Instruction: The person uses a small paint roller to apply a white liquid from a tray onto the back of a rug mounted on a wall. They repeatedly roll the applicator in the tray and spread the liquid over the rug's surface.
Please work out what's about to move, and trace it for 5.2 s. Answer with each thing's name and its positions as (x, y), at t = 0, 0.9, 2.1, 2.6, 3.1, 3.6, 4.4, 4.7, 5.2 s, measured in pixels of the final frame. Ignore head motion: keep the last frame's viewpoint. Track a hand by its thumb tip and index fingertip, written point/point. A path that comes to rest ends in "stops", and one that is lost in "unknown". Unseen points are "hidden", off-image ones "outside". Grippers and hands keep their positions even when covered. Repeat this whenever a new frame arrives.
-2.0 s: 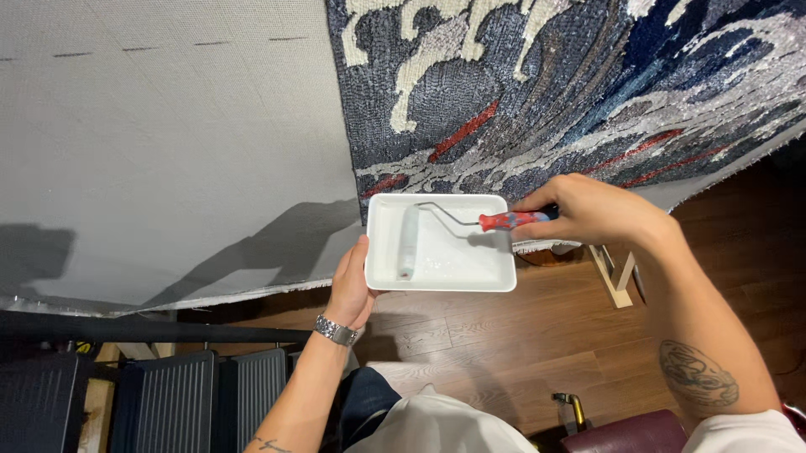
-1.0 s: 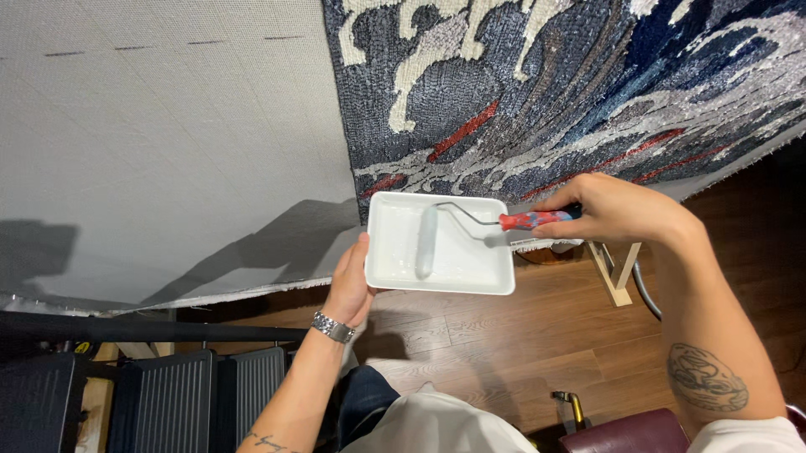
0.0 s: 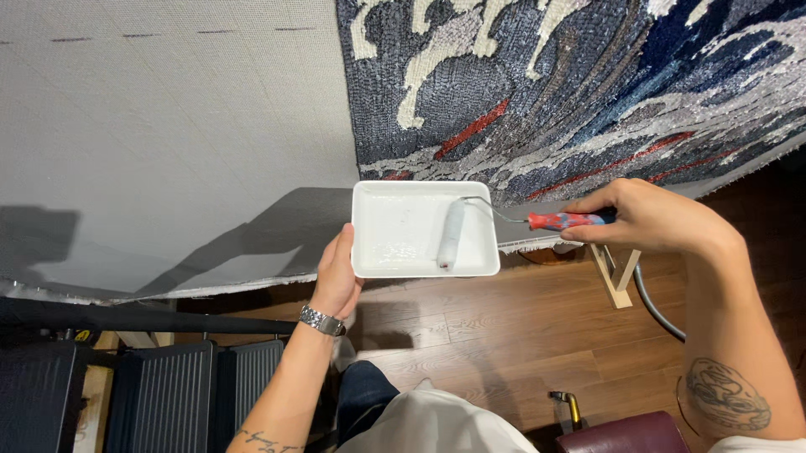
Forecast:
white rectangular tray: (424, 229) (438, 210) (402, 199) (405, 199) (416, 196) (433, 208) (427, 208) (409, 202) (429, 222)
small paint roller with red handle: (504, 218) (463, 200) (453, 236) (450, 231) (457, 208) (457, 217) (466, 205) (493, 221) (478, 216)
left hand: (347, 228)/(371, 232) (381, 238)/(385, 218) (354, 231)/(352, 212) (356, 229)/(354, 211) (365, 230)/(365, 213) (380, 238)/(379, 219) (370, 242)/(373, 223) (357, 238)/(365, 218) (373, 251)/(373, 230)
right hand: (567, 236)/(559, 224) (509, 243)/(495, 210) (504, 275)/(488, 248) (497, 275)/(482, 249) (505, 264)/(493, 231) (501, 265)/(486, 235) (509, 260)/(499, 226) (541, 270)/(517, 234) (522, 261)/(507, 234)

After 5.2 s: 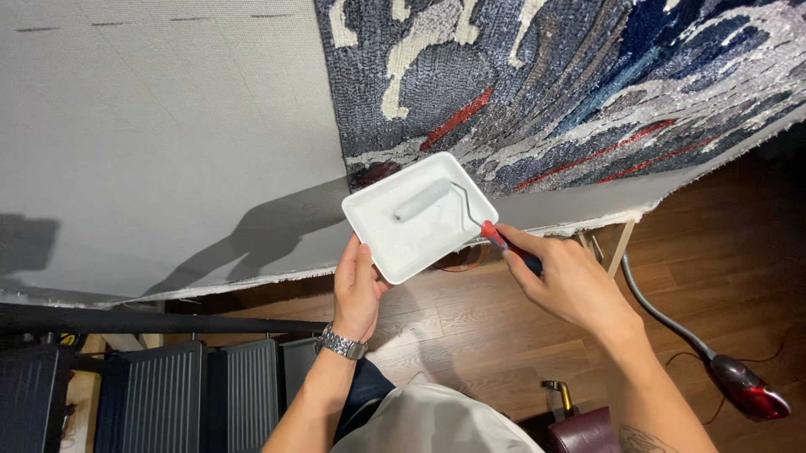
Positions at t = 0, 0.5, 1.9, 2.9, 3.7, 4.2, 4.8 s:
white rectangular tray: (419, 218) (426, 220) (414, 230) (414, 236) (415, 239) (399, 241) (382, 253)
small paint roller with red handle: (467, 210) (470, 218) (508, 61) (474, 25) (441, 2) (456, 26) (449, 55)
left hand: (364, 248)/(364, 227) (369, 244)/(369, 226) (352, 250)/(363, 234) (351, 257)/(357, 241) (349, 260)/(354, 246) (336, 265)/(345, 249) (316, 273)/(318, 263)
right hand: (511, 254)/(496, 228) (512, 263)/(498, 238) (532, 138)/(530, 118) (514, 101)/(512, 67) (476, 90)/(470, 67) (478, 106)/(469, 84) (463, 129)/(461, 105)

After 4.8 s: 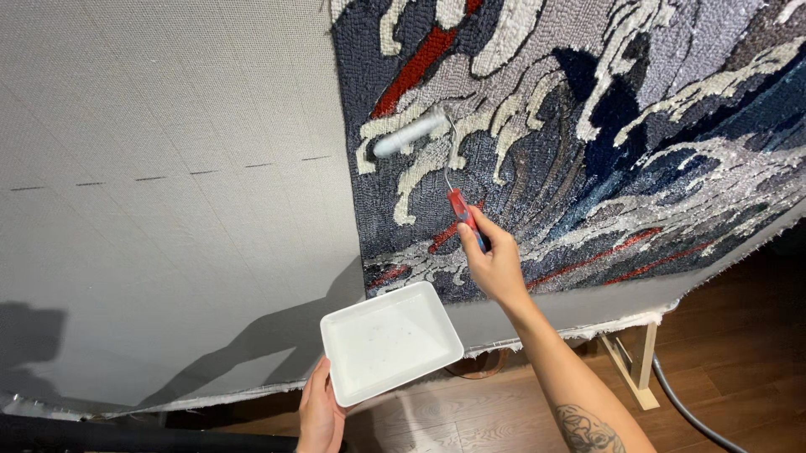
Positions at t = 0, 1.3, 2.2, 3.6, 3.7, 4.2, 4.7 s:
white rectangular tray: (392, 344) (386, 349) (379, 353) (376, 355) (379, 353) (374, 356) (371, 356)
small paint roller with red handle: (447, 170) (430, 191) (425, 174) (407, 172) (405, 173) (423, 172) (439, 174)
left hand: (326, 362)/(329, 352) (319, 365)/(335, 360) (312, 370)/(328, 363) (309, 372)/(325, 364) (310, 373)/(323, 366) (307, 375)/(325, 367) (301, 378)/(320, 369)
right hand: (462, 227)/(460, 208) (442, 247)/(438, 231) (473, 208)/(471, 198) (457, 203)/(455, 189) (455, 205)/(453, 198) (474, 203)/(470, 195) (486, 206)/(483, 193)

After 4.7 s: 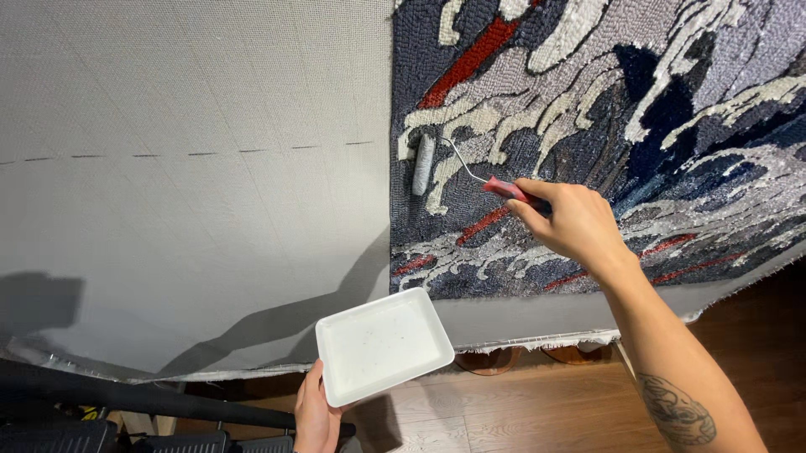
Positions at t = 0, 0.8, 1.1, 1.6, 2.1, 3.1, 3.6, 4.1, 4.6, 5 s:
small paint roller with red handle: (466, 169) (467, 201) (391, 228) (363, 208) (360, 223) (478, 203) (458, 190) (451, 168) (440, 150) (440, 178)
left hand: (316, 362)/(333, 356) (315, 358)/(330, 354) (320, 364)/(331, 360) (314, 370)/(327, 365) (312, 368)/(326, 361) (324, 364)/(334, 363) (324, 367)/(328, 366) (331, 363)/(342, 358) stops
right hand: (513, 203)/(509, 190) (506, 237)/(531, 241) (443, 252)/(463, 245) (407, 229)/(431, 219) (405, 238)/(429, 229) (480, 255)/(483, 270) (456, 240)/(459, 254) (446, 220)/(448, 234) (437, 206)/(442, 223) (436, 229)/(441, 247)

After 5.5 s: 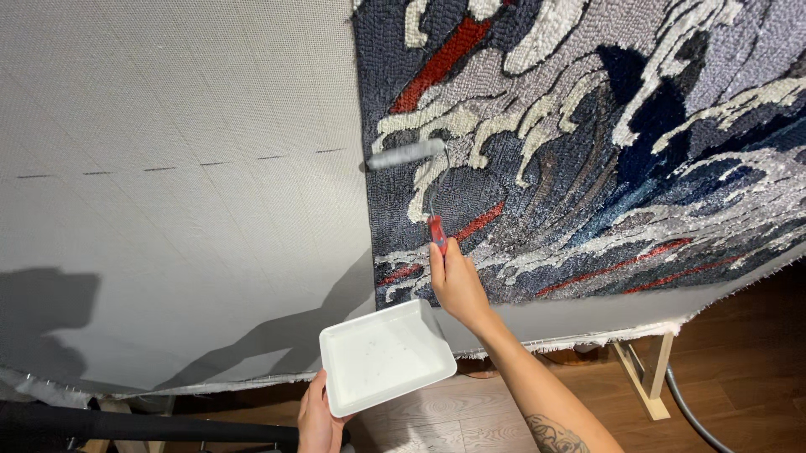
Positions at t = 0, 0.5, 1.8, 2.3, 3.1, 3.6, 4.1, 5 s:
white rectangular tray: (388, 357) (388, 357) (390, 355) (389, 353) (387, 352) (389, 355) (398, 348) (403, 348)
small paint roller with red handle: (432, 198) (425, 160) (436, 198) (460, 248) (455, 256) (454, 265) (475, 277) (469, 273)
left hand: (321, 372)/(332, 365) (323, 374)/(334, 367) (323, 368)/(338, 363) (322, 364)/(336, 361) (320, 364)/(331, 363) (324, 363)/(340, 360) (332, 354)/(342, 355) (338, 352)/(348, 355)
right hand: (431, 248)/(437, 263) (424, 215)/(430, 231) (441, 246)/(449, 259) (465, 288)/(474, 299) (459, 296)/(469, 305) (461, 304)/(472, 314) (490, 311)/(499, 323) (495, 299)/(511, 307)

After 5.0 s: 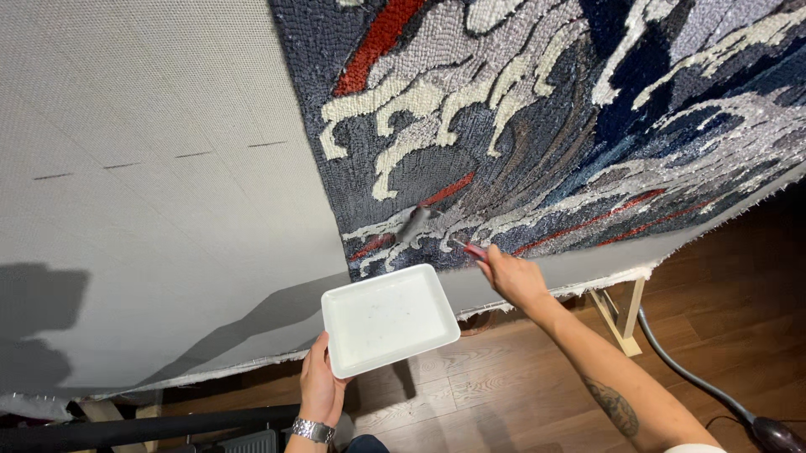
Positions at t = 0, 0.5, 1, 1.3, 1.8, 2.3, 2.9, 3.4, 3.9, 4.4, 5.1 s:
white rectangular tray: (390, 321) (376, 331) (389, 323) (376, 332) (379, 326) (367, 337) (371, 335) (374, 329) (371, 328) (354, 337) (348, 340)
small paint roller with red handle: (450, 238) (405, 234) (461, 231) (452, 229) (408, 236) (415, 237) (445, 239) (392, 252) (423, 254) (423, 261) (420, 267)
left hand: (325, 334)/(336, 335) (311, 349)/(325, 346) (323, 339)/(338, 337) (310, 352)/(325, 349) (314, 344)/(329, 340) (302, 359)/(316, 353) (305, 355)/(319, 354) (307, 351)/(321, 347) (304, 346)/(318, 346) (288, 361)/(304, 355) (281, 368)/(297, 360)
right hand: (477, 261)/(493, 266) (436, 256)/(451, 248) (491, 256)/(509, 255) (483, 254)/(500, 251) (442, 255)/(457, 247) (447, 259)/(464, 255) (472, 273)/(489, 271) (421, 277)/(441, 279) (439, 282)/(459, 293) (433, 288)/(449, 306) (425, 295)/(435, 316)

